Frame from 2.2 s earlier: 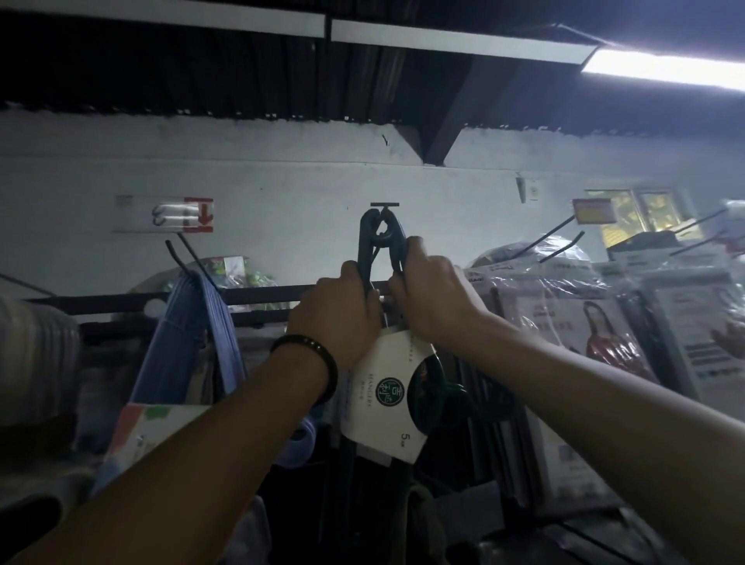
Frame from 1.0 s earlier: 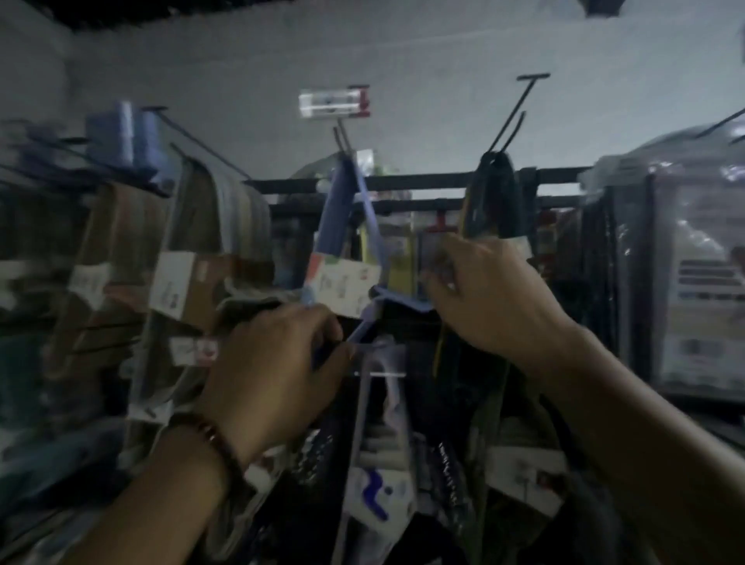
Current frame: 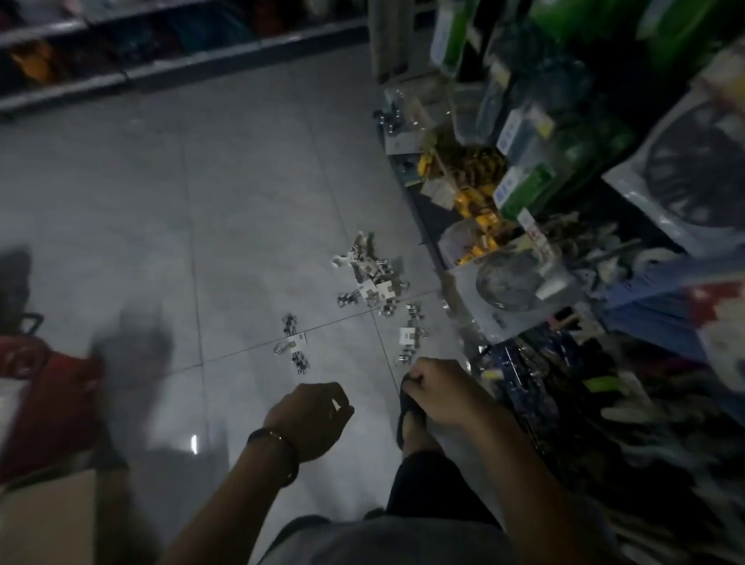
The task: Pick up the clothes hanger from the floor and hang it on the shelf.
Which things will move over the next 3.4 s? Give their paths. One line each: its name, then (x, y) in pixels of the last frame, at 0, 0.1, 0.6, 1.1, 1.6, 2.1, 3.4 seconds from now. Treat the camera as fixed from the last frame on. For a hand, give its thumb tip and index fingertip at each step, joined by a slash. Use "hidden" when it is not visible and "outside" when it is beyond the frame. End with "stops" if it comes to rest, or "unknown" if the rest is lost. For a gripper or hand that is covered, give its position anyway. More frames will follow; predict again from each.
white plastic hanger bundle: (359, 256) (359, 256) (359, 256) (359, 256) (357, 254) (358, 239) (625, 58)
metal clip hanger pack: (372, 269) (372, 269) (372, 269) (367, 259) (390, 283) hidden hidden
left hand: (353, 405)/(347, 408) (350, 360)/(346, 365) (344, 258)/(348, 265) (355, 261)/(356, 265) (352, 261)/(350, 259) (347, 243)/(346, 243) outside
right hand: (401, 385)/(411, 388) (396, 340)/(402, 340) (377, 244)/(384, 242) (353, 257)/(363, 256) (380, 276)/(395, 278) (373, 237)/(380, 225) outside/(635, 56)

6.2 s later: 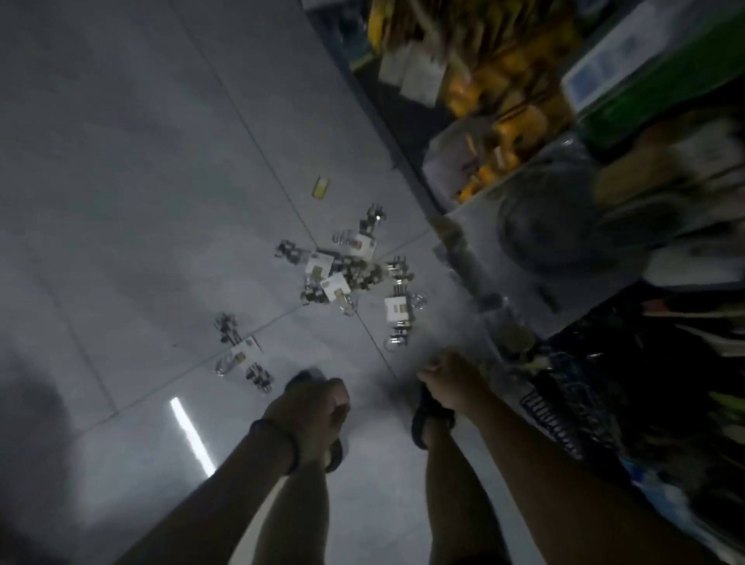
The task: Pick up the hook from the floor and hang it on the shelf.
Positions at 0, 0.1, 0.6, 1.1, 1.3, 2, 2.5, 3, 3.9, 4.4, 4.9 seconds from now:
metal clip hanger pack: (397, 308) (397, 308) (393, 309) (408, 314) (412, 311) (628, 205) hidden hidden hidden hidden hidden
metal clip hanger pack: (335, 287) (335, 287) (335, 289) (345, 320) (339, 310) (353, 334) (393, 368) (557, 178) hidden hidden hidden
left hand: (348, 408)/(345, 405) (350, 371)/(348, 370) (350, 320)/(336, 301) (353, 327)/(345, 323) (344, 325)/(338, 316) (335, 267)/(312, 285) unknown
right hand: (426, 377)/(438, 388) (412, 351)/(420, 361) (394, 314)/(405, 316) (415, 317)/(415, 321) (423, 306)/(420, 321) (656, 225)/(627, 287) unknown

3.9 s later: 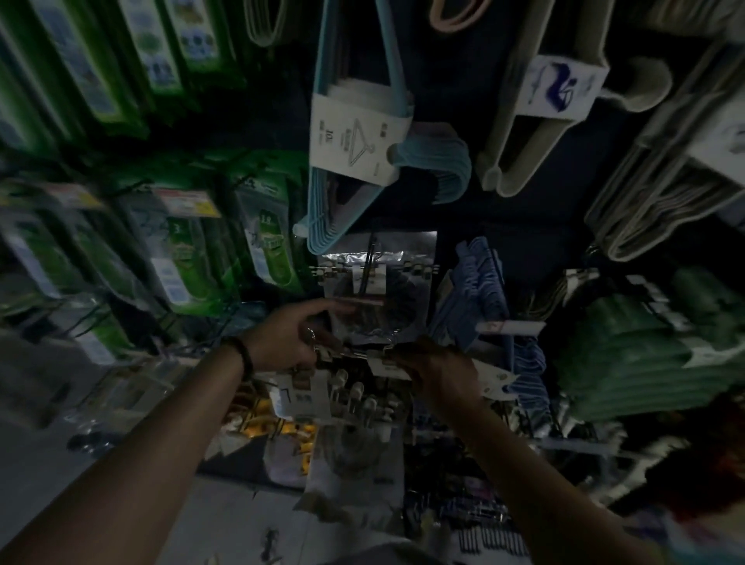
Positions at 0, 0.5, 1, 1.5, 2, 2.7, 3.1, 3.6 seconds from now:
metal clip hanger pack: (384, 363) (356, 336) (364, 307) (366, 269) stops
metal clip hanger pack: (300, 394) (271, 360) (277, 367) (290, 380) (303, 382) (335, 398) (349, 338) (369, 311)
red and yellow price tag holder: (361, 310) (359, 292) stops
left hand: (313, 357)/(349, 307) (296, 328)/(353, 271) (306, 330)/(354, 268) (312, 337)/(355, 266) (321, 342)/(352, 268) (343, 357)/(351, 273) (347, 276)/(352, 267) (347, 278)/(350, 273)
right hand: (401, 368)/(387, 355) (399, 337)/(381, 324) (393, 319)/(377, 306) (379, 275)/(379, 269) (390, 311)/(386, 310) (331, 376)/(327, 365) (388, 350)/(369, 337) (390, 322)/(374, 312)

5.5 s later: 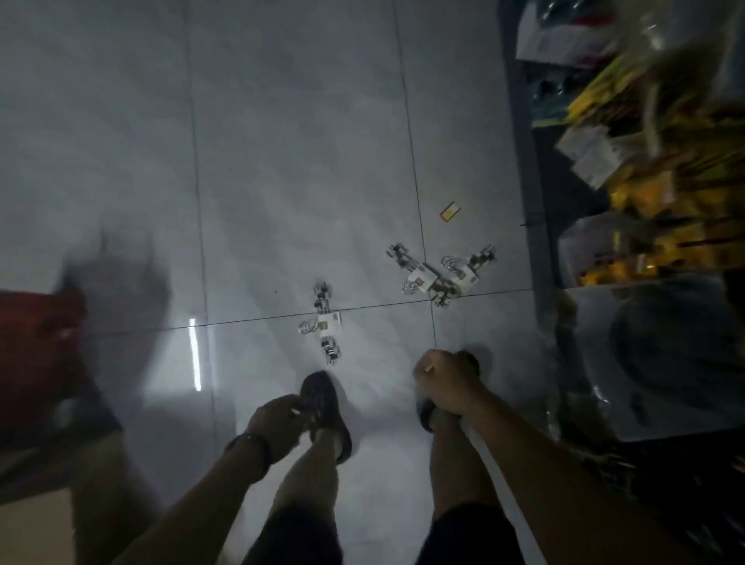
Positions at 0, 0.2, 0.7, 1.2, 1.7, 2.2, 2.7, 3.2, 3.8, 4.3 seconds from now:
metal clip hanger pack: (423, 277) (423, 277) (419, 276) (375, 306) (294, 353) (300, 367) (333, 315) (445, 195) outside hidden
metal clip hanger pack: (328, 324) (328, 324) (328, 324) (328, 324) (325, 323) (329, 321) (357, 296) (473, 183) hidden hidden
left hand: (309, 416)/(311, 420) (317, 370)/(317, 374) (353, 340)/(340, 338) (356, 310)/(369, 313) (290, 351)/(291, 353) (294, 357)/(297, 363) (331, 299)/(338, 298) (486, 191)/(454, 167) unknown
right hand: (414, 371)/(417, 374) (410, 324)/(417, 327) (418, 293)/(427, 268) (380, 314)/(374, 312) (325, 328)/(314, 323) (309, 342)/(321, 329) (369, 287)/(373, 290) (536, 178)/(525, 203) unknown

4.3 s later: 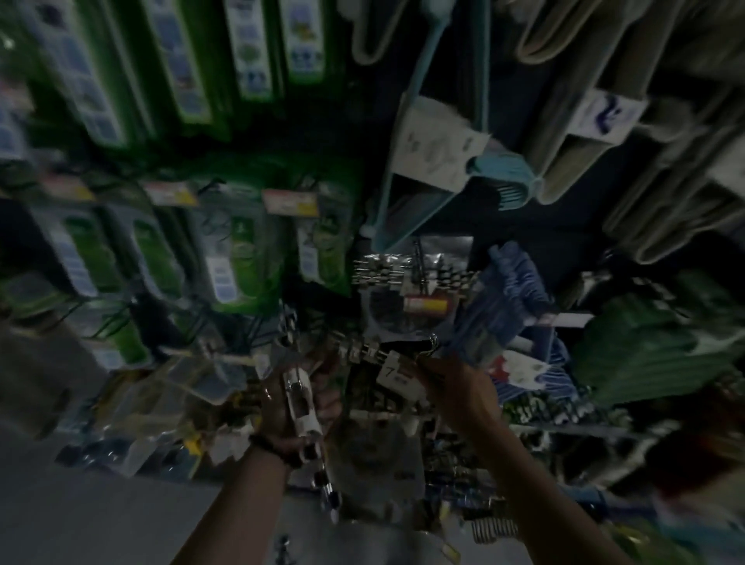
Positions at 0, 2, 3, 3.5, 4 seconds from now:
metal clip hanger pack: (300, 404) (363, 324) (420, 315) (451, 325) (473, 384)
metal clip hanger pack: (402, 376) (420, 275) hidden hidden hidden
red and yellow price tag holder: (426, 305) (435, 289) hidden hidden (435, 288)
left hand: (308, 361)/(344, 348) (376, 279)/(399, 275) (421, 316)/(423, 291) (402, 307)/(415, 284) (421, 281)/(421, 279)
right hand: (413, 365)/(415, 363) (437, 304)/(441, 281) (427, 340)/(446, 316) (475, 335)/(476, 312) (486, 379)/(476, 359)

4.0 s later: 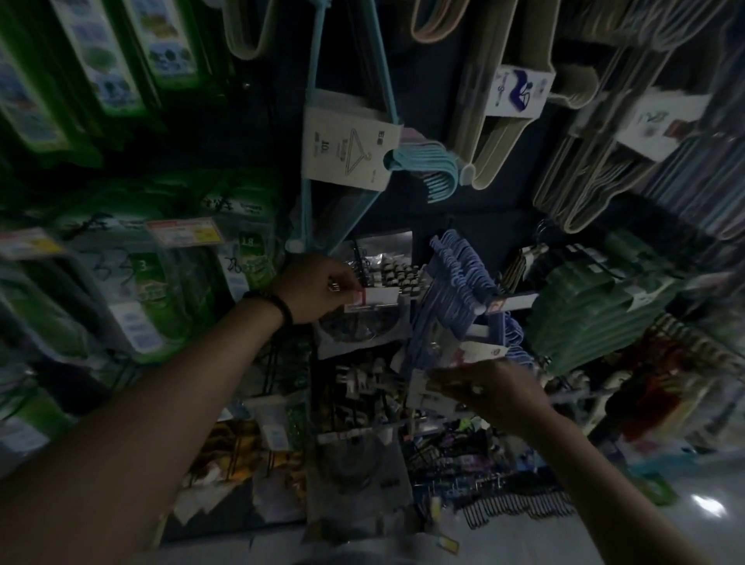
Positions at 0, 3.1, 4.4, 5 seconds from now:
metal clip hanger pack: hidden outside (264, 463) (370, 383)
red and yellow price tag holder: (375, 297) hidden (371, 316) (371, 316)
left hand: (359, 293)/(359, 291) outside (245, 448)/(242, 434) (297, 344)/(283, 345)
right hand: (444, 385)/(430, 366) outside (288, 452)/(288, 430) (381, 376)/(381, 365)

